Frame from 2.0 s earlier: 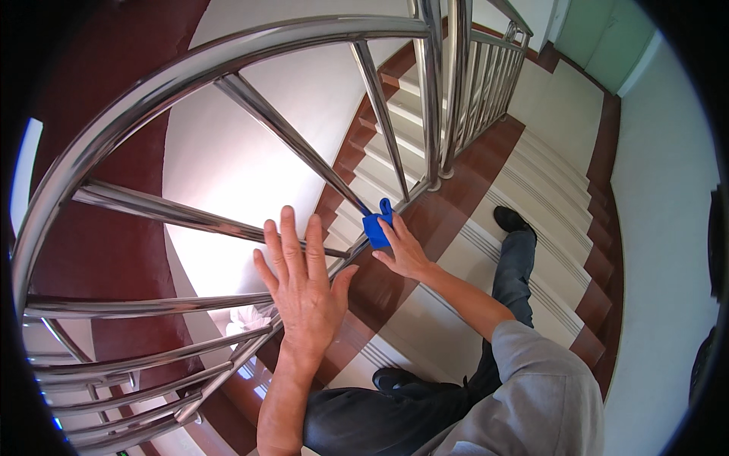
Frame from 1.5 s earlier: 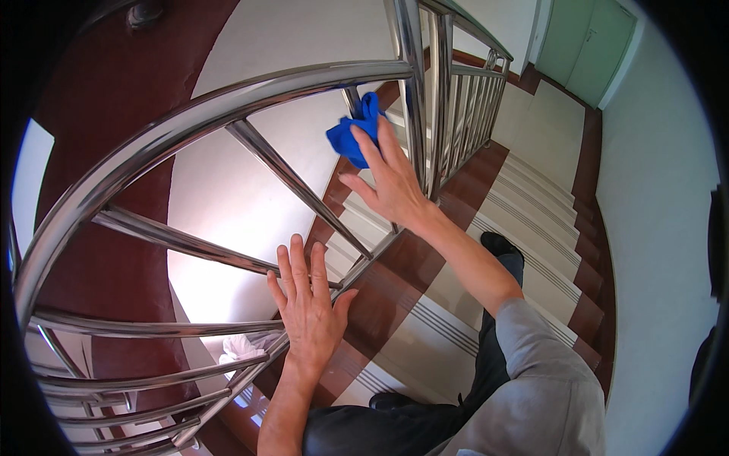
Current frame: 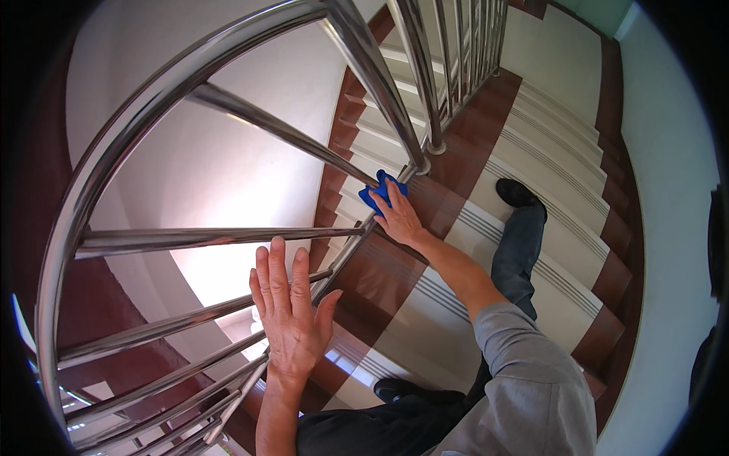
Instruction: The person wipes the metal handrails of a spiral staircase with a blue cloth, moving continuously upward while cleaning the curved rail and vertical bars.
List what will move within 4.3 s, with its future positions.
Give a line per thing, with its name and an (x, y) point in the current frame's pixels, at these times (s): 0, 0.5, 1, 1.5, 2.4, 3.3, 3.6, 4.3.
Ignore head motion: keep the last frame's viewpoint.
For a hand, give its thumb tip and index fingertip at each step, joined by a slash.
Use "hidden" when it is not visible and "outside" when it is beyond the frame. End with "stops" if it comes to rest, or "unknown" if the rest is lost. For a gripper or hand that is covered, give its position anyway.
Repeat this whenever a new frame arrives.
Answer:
blue cleaning cloth: (383, 192) (390, 197) (347, 64) (374, 96) (403, 144) (409, 147) (408, 147) (397, 133)
left hand: (330, 294)/(303, 249) (348, 294)/(328, 248) (347, 298)/(329, 258) (350, 299)/(341, 258) (385, 260)/(371, 218) (443, 197)/(409, 153) (438, 156)/(403, 126) (423, 128)/(375, 102)
right hand: (376, 218)/(371, 192) (383, 223)/(386, 190) (348, 107)/(347, 53) (366, 125)/(361, 90) (406, 167)/(391, 145) (420, 174)/(396, 149) (418, 171)/(396, 153) (406, 161)/(391, 142)

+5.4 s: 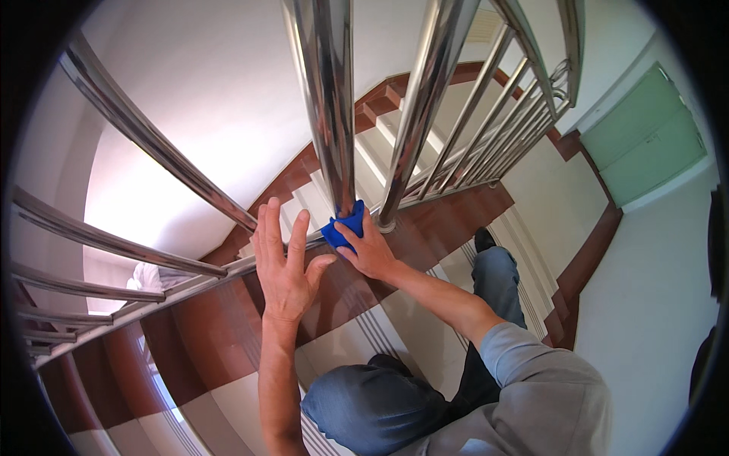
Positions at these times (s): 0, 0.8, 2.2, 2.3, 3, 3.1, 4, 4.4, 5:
blue cleaning cloth: (345, 229) (471, 103) (392, 226) (393, 227) (478, 138) (511, 119) (426, 165) (415, 197) (440, 176)
left hand: (335, 256)/(305, 210) (406, 245)/(398, 202) (380, 255)/(372, 217) (379, 256)/(371, 217) (389, 254)/(382, 219) (401, 255)/(405, 221) (439, 225)/(462, 167) (437, 223)/(462, 167) (432, 205)/(453, 152)
right hand: (342, 251)/(336, 224) (432, 146)/(470, 92) (379, 246)/(383, 219) (378, 247)/(384, 219) (474, 166)/(497, 132) (508, 145)/(529, 116) (421, 176)/(422, 155) (402, 212)/(406, 188) (433, 206)/(447, 172)

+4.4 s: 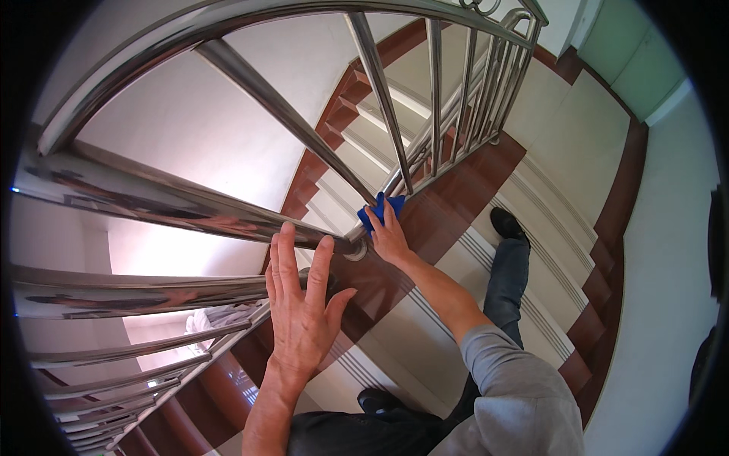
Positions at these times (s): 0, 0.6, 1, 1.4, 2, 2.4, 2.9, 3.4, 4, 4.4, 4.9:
blue cleaning cloth: (380, 211) (366, 207) (89, 231) hidden hidden hidden (42, 238) (89, 142) (171, 64) (270, 35) (419, 37)
left hand: (343, 294)/(330, 239) (307, 299)/(270, 267) (191, 349)/(124, 377) (134, 387)/(97, 404) (152, 346)/(106, 358) (170, 349)/(119, 355) (189, 342)/(131, 345) (181, 306)/(109, 304) (225, 230)/(145, 202) (244, 106)/(178, 34) (331, 86)/(277, 45)
right hand: (373, 231)/(365, 206) (369, 245)/(374, 199) (162, 306)/(91, 268) unknown

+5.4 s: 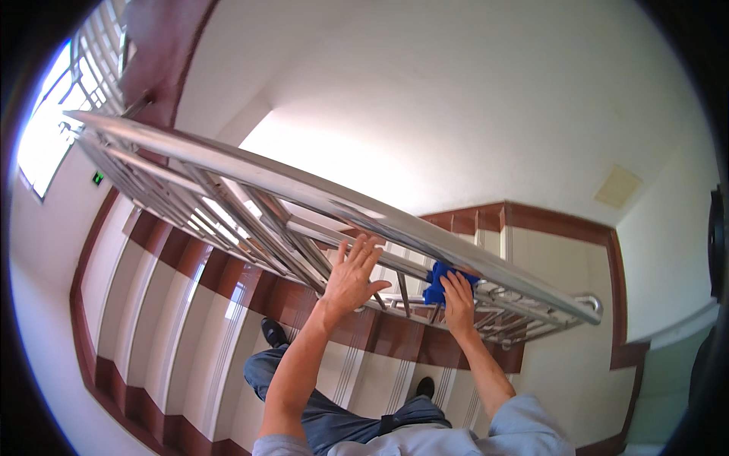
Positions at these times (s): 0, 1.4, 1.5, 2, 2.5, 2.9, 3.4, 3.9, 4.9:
blue cleaning cloth: (448, 284) (182, 141) (176, 139) (229, 162) (372, 215) (287, 183) (428, 243) (495, 269) (318, 239)
left hand: (386, 284)/(379, 248) (231, 234)/(212, 223) (224, 238)/(206, 227) (225, 207)/(205, 190) (254, 181)/(235, 154) (243, 181)/(232, 154) (337, 187)/(333, 172) (344, 192)/(338, 176) (294, 234)/(293, 211)
right hand: (445, 291)/(442, 278) (173, 152)/(170, 126) (165, 152)/(163, 124) (225, 179)/(221, 145) (365, 231)/(359, 197) (277, 201)/(276, 167) (418, 258)/(426, 228) (491, 280)/(501, 256) (312, 251)/(317, 223)

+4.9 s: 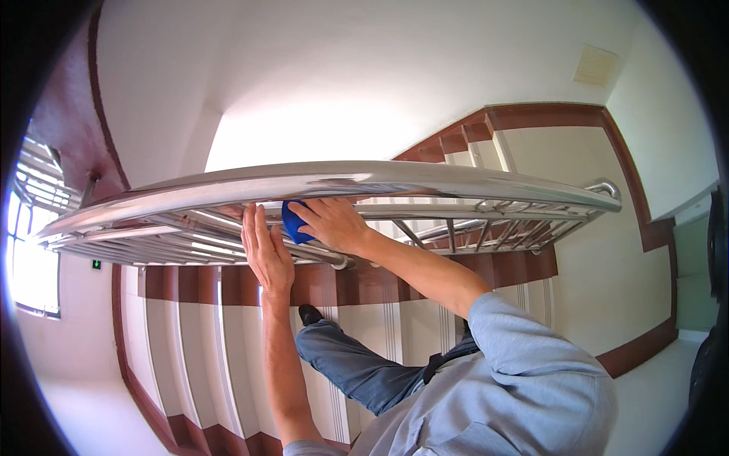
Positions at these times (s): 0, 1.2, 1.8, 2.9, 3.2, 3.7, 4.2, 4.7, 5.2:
blue cleaning cloth: (301, 220) (408, 217) (395, 190) (462, 188) (512, 191) (435, 184) (534, 195) (424, 214) (310, 217)
left hand: (273, 227)/(262, 206) (324, 217)/(317, 200) (249, 221)/(243, 201) (312, 173)/(307, 149) (377, 183)/(370, 155) (361, 180)/(359, 155) (363, 180)/(360, 155) (347, 243)/(341, 220) (311, 274)/(301, 257)
right hand: (300, 234)/(293, 205) (400, 223)/(396, 203) (404, 207)/(392, 185) (441, 208)/(441, 175) (497, 207)/(508, 174) (398, 207)/(404, 164) (524, 202)/(535, 180) (416, 220)/(423, 200) (279, 234)/(275, 203)

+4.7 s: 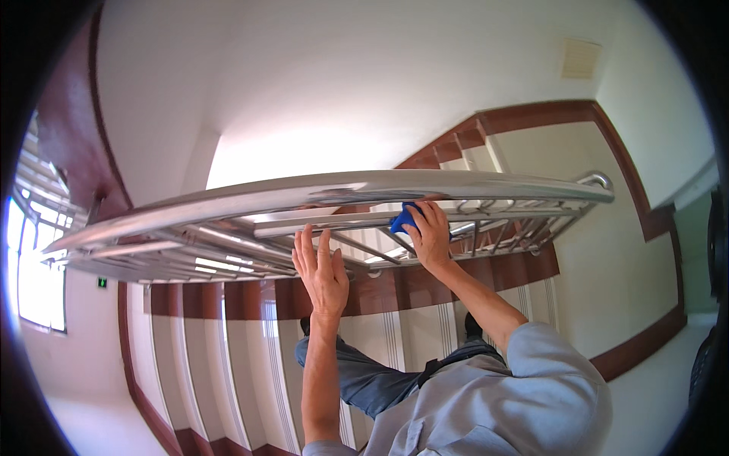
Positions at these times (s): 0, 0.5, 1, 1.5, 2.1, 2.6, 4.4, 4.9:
blue cleaning cloth: (410, 220) (302, 229) (407, 224) (432, 220) (449, 186) (473, 189) (527, 188) (525, 185)
left hand: (335, 251)/(328, 230) (304, 283)/(294, 267) (334, 266)/(330, 250) (347, 277)/(342, 263) (374, 223)/(380, 201) (395, 196)/(391, 170) (402, 193)/(397, 162) (418, 187)/(410, 160)
right hand: (403, 226)/(408, 206) (273, 247)/(268, 217) (389, 237)/(386, 208) (420, 235)/(418, 212) (436, 211)/(437, 175) (449, 200)/(451, 168) (520, 176)/(519, 169) (525, 174)/(522, 164)

